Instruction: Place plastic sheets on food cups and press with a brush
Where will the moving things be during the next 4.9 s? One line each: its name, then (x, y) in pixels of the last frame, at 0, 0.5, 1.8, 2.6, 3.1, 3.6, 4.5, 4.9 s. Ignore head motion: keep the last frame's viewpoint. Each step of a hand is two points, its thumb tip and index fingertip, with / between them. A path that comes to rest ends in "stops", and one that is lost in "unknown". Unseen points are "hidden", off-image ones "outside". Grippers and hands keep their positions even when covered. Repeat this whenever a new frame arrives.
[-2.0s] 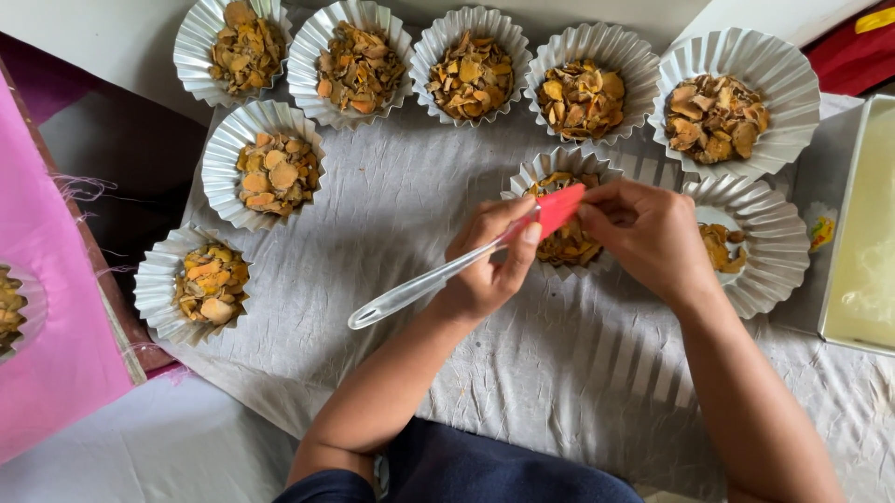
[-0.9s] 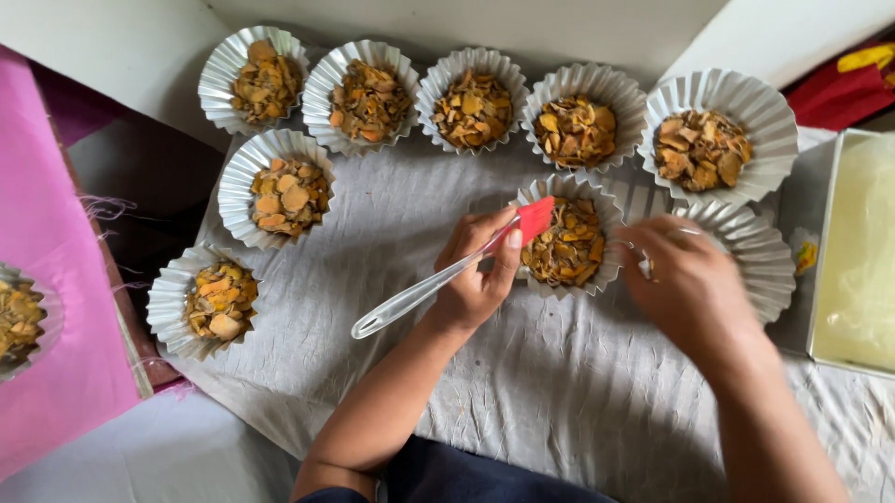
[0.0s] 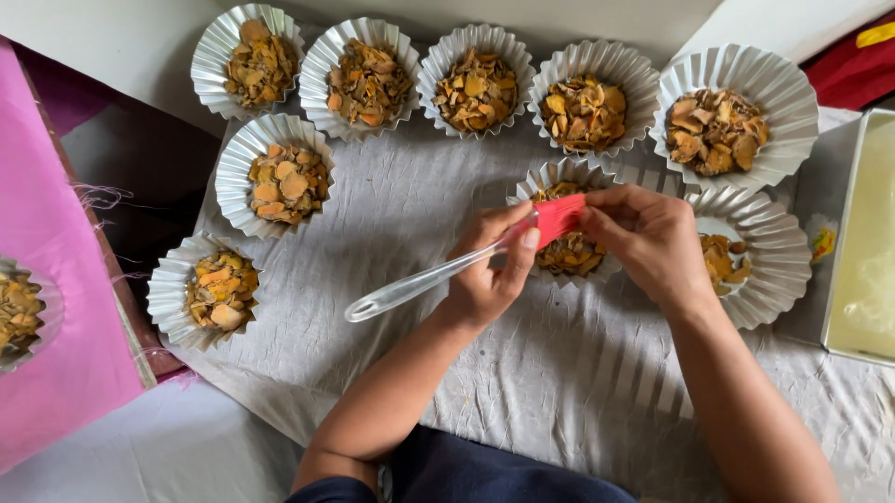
red silicone brush with clear handle: (473, 257) (481, 257) (465, 256) (457, 252) (456, 252) (475, 255) (457, 247) (449, 247)
pinch of dried turmeric slices: hidden hidden (566, 222) (691, 259) hidden hidden hidden hidden
left hand: (534, 234)/(531, 208) (542, 239)/(540, 215) (525, 230)/(521, 206) (512, 229)/(508, 200) (513, 224)/(507, 198) (536, 231)/(534, 208) (511, 224)/(504, 192) (505, 217)/(497, 190)
right hand: (575, 215)/(581, 200) (601, 226)/(605, 212) (572, 236)/(571, 221) (687, 273)/(699, 259) (554, 233)/(563, 216) (574, 235)/(580, 217) (674, 256)/(696, 239) (534, 253)/(552, 213)

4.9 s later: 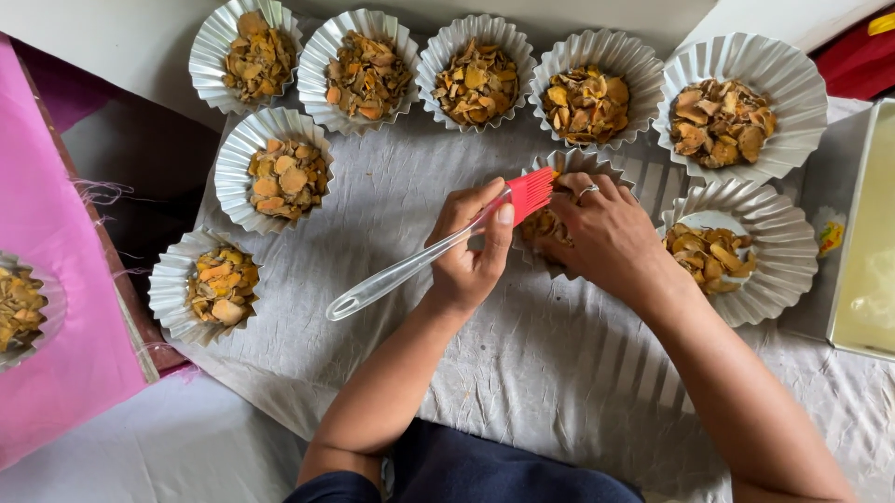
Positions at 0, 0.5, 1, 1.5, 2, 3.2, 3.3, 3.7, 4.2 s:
red silicone brush with clear handle: (450, 242) (452, 245) (469, 259) (480, 242) (452, 234) (451, 238) (453, 238) (451, 230) (459, 243)
pinch of dried turmeric slices: hidden (567, 199) (594, 206) (604, 200) (706, 244) hidden hidden hidden hidden
pinch of dried turmeric slices: hidden hidden hidden hidden hidden (569, 211) (573, 209) (597, 183) (675, 180)
left hand: (508, 210)/(500, 182) (515, 217)/(508, 187) (536, 231)/(530, 205) (548, 227)/(546, 201) (513, 216)/(506, 182) (515, 215)/(507, 183) (516, 217)/(509, 185) (514, 211)/(508, 183) (518, 223)/(514, 192)
right hand: (538, 245)/(557, 203) (572, 208)/(572, 200) (607, 182)/(601, 180) (600, 196)/(602, 185) (713, 240)/(720, 233) (576, 222)/(575, 206) (585, 221)/(583, 202) (607, 190)/(608, 177) (676, 194)/(679, 176)

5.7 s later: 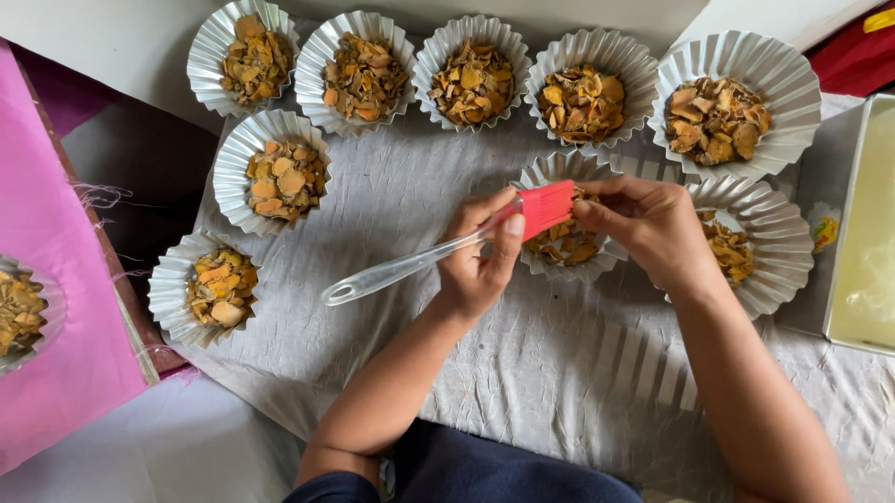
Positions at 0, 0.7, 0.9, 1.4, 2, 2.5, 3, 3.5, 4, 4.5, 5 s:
red silicone brush with clear handle: (456, 245) (453, 243) (455, 243) (445, 242) (459, 250) (474, 243) (469, 230) (569, 188) (542, 197) (447, 204) (450, 209)
pinch of dried turmeric slices: (576, 197) (718, 209) hidden hidden hidden hidden hidden hidden hidden hidden hidden
pinch of dried turmeric slices: hidden hidden hidden hidden (579, 207) (604, 211) hidden hidden hidden hidden hidden
left hand: (516, 224)/(509, 196) (511, 222)/(504, 188) (513, 223)/(508, 189) (504, 216)/(497, 187) (522, 228)/(516, 201) (532, 226)/(530, 197) (532, 220)/(533, 190) (598, 203)/(599, 184) (574, 211)/(581, 192) (505, 185)/(500, 164) (508, 190)/(502, 167)
right hand: (570, 212)/(573, 189) (725, 231)/(733, 199) (702, 261)/(706, 225) (530, 244)/(542, 215) (574, 225)/(579, 202) (612, 225)/(605, 218) (704, 225)/(701, 203) (633, 229)/(632, 190) (631, 232)/(631, 191) (536, 218)/(560, 186) (550, 202)/(557, 202)

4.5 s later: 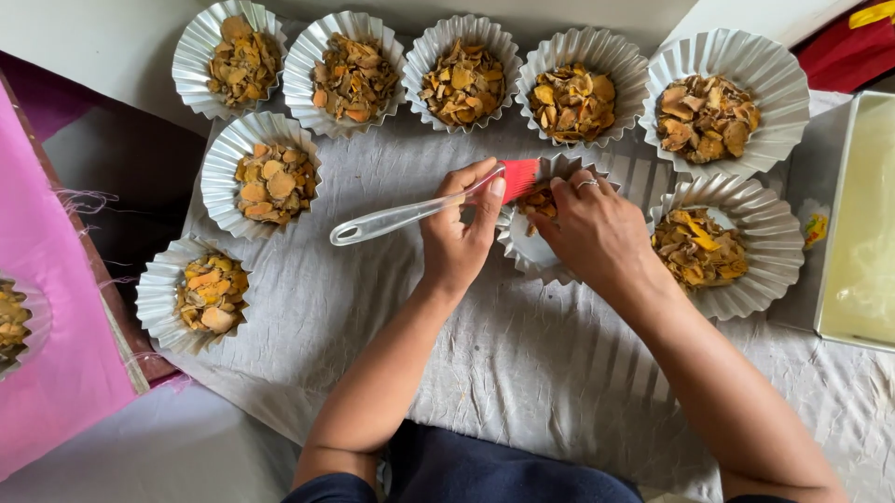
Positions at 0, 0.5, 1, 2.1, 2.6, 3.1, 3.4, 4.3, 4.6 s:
red silicone brush with clear handle: (442, 204) (444, 209) (466, 216) (447, 211) (449, 210) (447, 210) (445, 209) (451, 224) (447, 212)
pinch of dried turmeric slices: hidden (544, 205) (586, 179) hidden hidden hidden hidden hidden hidden
pinch of dried turmeric slices: hidden hidden hidden hidden hidden hidden hidden (580, 189) (665, 188)
left hand: (500, 185)/(495, 163) (503, 189)/(497, 166) (528, 208)/(522, 183) (503, 194)/(496, 167) (499, 187)/(492, 163) (501, 187)/(492, 163) (499, 188)/(490, 163) (510, 206)/(500, 174) (504, 201)/(496, 171)
right hand: (531, 217)/(555, 184) (545, 201)/(553, 200) (577, 191)/(582, 180) (625, 227)/(629, 199) (560, 212)/(568, 186) (535, 221)/(545, 179) (523, 205)/(539, 201) (577, 181)/(579, 174) (667, 201)/(670, 179)

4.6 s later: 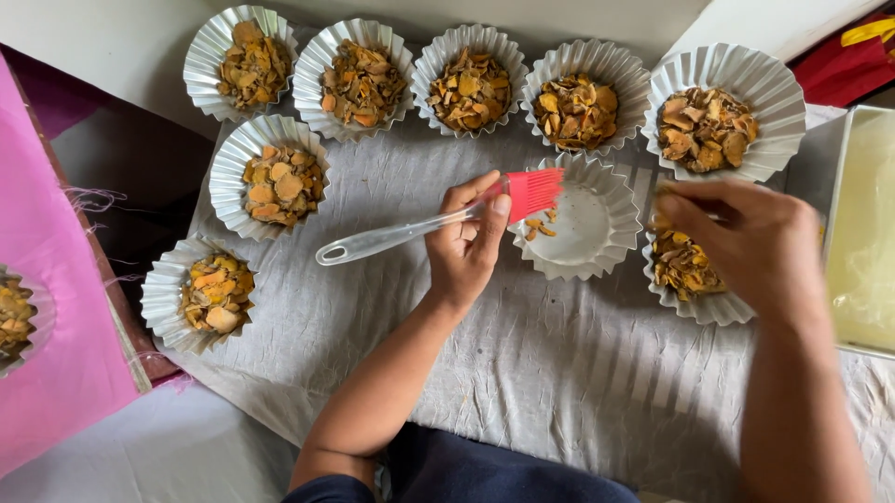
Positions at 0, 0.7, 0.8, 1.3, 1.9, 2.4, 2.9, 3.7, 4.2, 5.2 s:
left hand: (504, 208)/(497, 179) (503, 204)/(495, 176) (499, 201)/(494, 175) (489, 197)/(482, 170) (486, 197)/(479, 169) (509, 213)/(505, 184) (498, 208)/(492, 174) (498, 203)/(489, 171) (493, 201)/(482, 170) (482, 196)/(473, 169)
right hand: (662, 212)/(665, 190) (570, 246)/(570, 218) (545, 253)/(555, 213) (526, 233)/(543, 197) (529, 220)/(536, 210) (650, 226)/(654, 219) (598, 240)/(597, 225) (532, 222)/(537, 217) (522, 226)/(535, 220) (527, 219)/(541, 221)

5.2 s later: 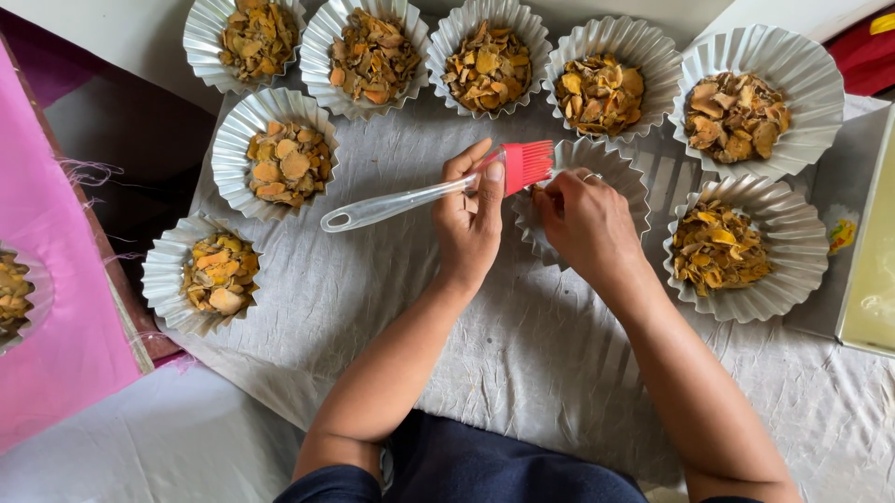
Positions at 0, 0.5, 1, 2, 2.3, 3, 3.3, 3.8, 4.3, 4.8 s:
red silicone brush with clear handle: (445, 189) (445, 185) (439, 190) (458, 195) (457, 195) (455, 201) (456, 199) (450, 201) (538, 40) (537, 45)
fluted metal cup: (582, 204) (582, 204) (582, 204) (582, 204) (582, 204) (582, 204) (582, 204) (727, 400) (797, 414) (892, 434)
left hand: (494, 170)/(484, 141) (496, 168)/(485, 141) (491, 174)/(482, 145) (514, 180)/(510, 154) (512, 176)/(505, 150) (512, 183)/(508, 157) (513, 182)/(508, 155) (504, 175)/(501, 149) (485, 54)/(500, 34) (505, 51)/(524, 48)
right hand: (537, 198)/(552, 200) (537, 197)/(554, 195) (567, 183)/(568, 172) (619, 204)/(612, 194) (549, 197)/(558, 198) (697, 203)/(706, 197) (583, 278)/(585, 233) (681, 455)/(676, 430) unknown

